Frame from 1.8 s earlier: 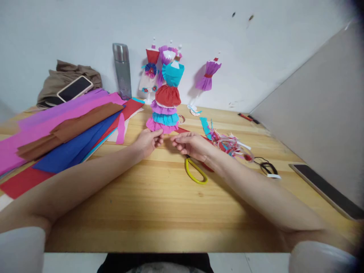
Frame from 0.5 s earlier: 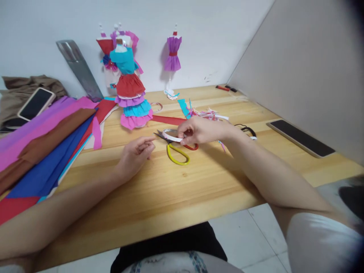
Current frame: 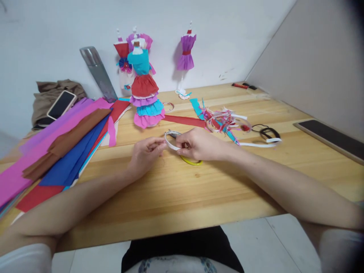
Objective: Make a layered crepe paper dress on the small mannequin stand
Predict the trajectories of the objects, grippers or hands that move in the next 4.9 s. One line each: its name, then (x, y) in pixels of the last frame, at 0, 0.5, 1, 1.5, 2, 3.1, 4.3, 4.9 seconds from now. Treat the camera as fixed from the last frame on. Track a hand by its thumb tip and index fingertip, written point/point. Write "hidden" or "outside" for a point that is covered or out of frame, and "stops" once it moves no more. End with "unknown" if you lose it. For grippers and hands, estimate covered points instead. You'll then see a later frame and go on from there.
white tape roll: (174, 141) (173, 142) (174, 139) (168, 135) (165, 133) (165, 130) (165, 131) (158, 131)
scissors with red and yellow handles: (189, 155) (189, 155) (189, 155) (189, 148) (212, 131) (186, 151) (184, 151) (182, 152)
left hand: (167, 145)/(167, 144) (162, 141)/(160, 147) (164, 138)/(161, 145) (160, 135)/(157, 142) (160, 131)/(154, 137) (159, 131)/(154, 138) (163, 136)/(157, 143) (168, 141)/(160, 150)
right hand: (180, 151)/(184, 154) (178, 150)/(183, 150) (183, 135)/(178, 131) (186, 150)/(185, 142) (207, 138)/(202, 135) (173, 130)/(170, 152) (170, 132)/(170, 150) (169, 132)/(168, 149)

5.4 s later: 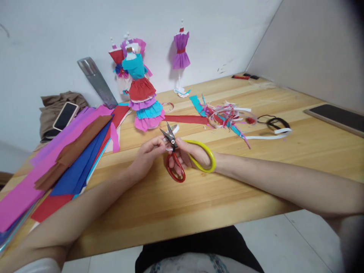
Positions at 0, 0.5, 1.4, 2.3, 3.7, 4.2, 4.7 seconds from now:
white tape roll: (172, 133) (175, 133) (164, 130) (174, 139) (164, 144) stops
scissors with red and yellow handles: (184, 154) (184, 156) (210, 149) (196, 157) stops
left hand: (170, 145)/(164, 154) (171, 149)/(164, 154) (167, 151)/(164, 157) (161, 134)/(157, 138) (163, 136)/(160, 142) (158, 135)/(158, 140) (151, 138)/(144, 140)
right hand: (168, 135)/(170, 158) (169, 135)/(169, 154) (212, 152)/(197, 149) (174, 136)/(172, 137) (166, 135)/(171, 137) (174, 122)/(173, 127) (161, 128)/(165, 130)

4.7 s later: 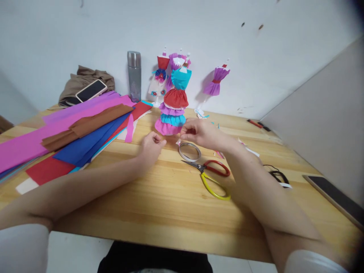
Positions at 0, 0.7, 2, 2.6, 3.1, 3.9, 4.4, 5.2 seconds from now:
tiny pink decoration: (179, 142) hidden (176, 137) (170, 138) (172, 138) (171, 141) (175, 134) (172, 135)
left hand: (165, 141)/(159, 140) (167, 141)/(161, 141) (164, 130)/(161, 136) (170, 132)/(166, 140) (171, 135)/(169, 140) (173, 141)/(169, 145) (171, 136)/(169, 140) (171, 137)/(168, 141)
right hand: (182, 137)/(184, 140) (174, 130)/(181, 135) (178, 130)/(176, 135) (168, 138)/(171, 141) (171, 138)/(175, 143) (174, 141)/(177, 143) (178, 133)/(178, 140) (169, 137)/(173, 138)

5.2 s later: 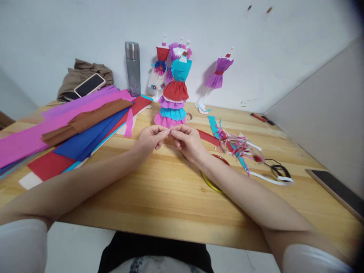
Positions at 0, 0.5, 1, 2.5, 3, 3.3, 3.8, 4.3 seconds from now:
left hand: (170, 131)/(167, 135) (170, 129)/(170, 138) (166, 131)/(169, 134) (167, 123)/(170, 124) (169, 124)/(171, 125) (170, 125)/(172, 126) stops
right hand: (167, 131)/(172, 132) (170, 130)/(174, 134) (176, 124)/(179, 130) (170, 125)/(171, 128) (170, 124)/(171, 127) (172, 125)/(172, 128) (171, 126)/(171, 129) (169, 128)/(169, 129)

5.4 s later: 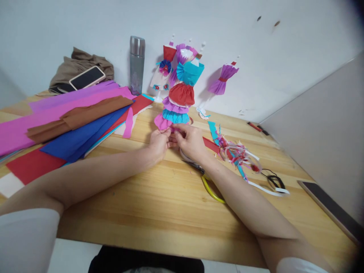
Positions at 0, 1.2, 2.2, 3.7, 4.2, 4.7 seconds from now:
left hand: (171, 129)/(172, 129) (171, 127)/(171, 133) (172, 127)/(173, 134) (163, 131)/(163, 130) (166, 129)/(169, 133) (166, 130)/(170, 132)
right hand: (176, 132)/(167, 127) (170, 134)/(174, 138) unknown

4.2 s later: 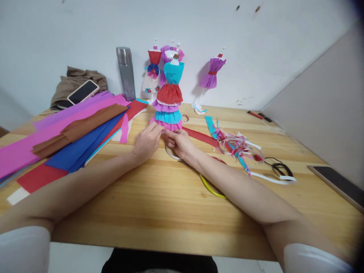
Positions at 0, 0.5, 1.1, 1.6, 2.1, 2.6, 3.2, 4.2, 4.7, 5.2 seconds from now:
left hand: (160, 131)/(164, 134) (160, 131)/(165, 133) (157, 131)/(163, 129) (158, 130)/(165, 127) (161, 133)/(167, 130) (159, 135)/(168, 130) (158, 136)/(167, 125) (160, 132)/(158, 135) (164, 137)/(160, 135) (161, 128)/(159, 130)
right hand: (159, 129)/(171, 134) (158, 129)/(171, 134) (159, 128)/(172, 133) (159, 128)/(172, 133) (162, 131)/(172, 134) (165, 131)/(171, 134) (165, 131)/(171, 133) (166, 133)/(169, 134) (160, 132)/(171, 136) (160, 132)/(170, 136)

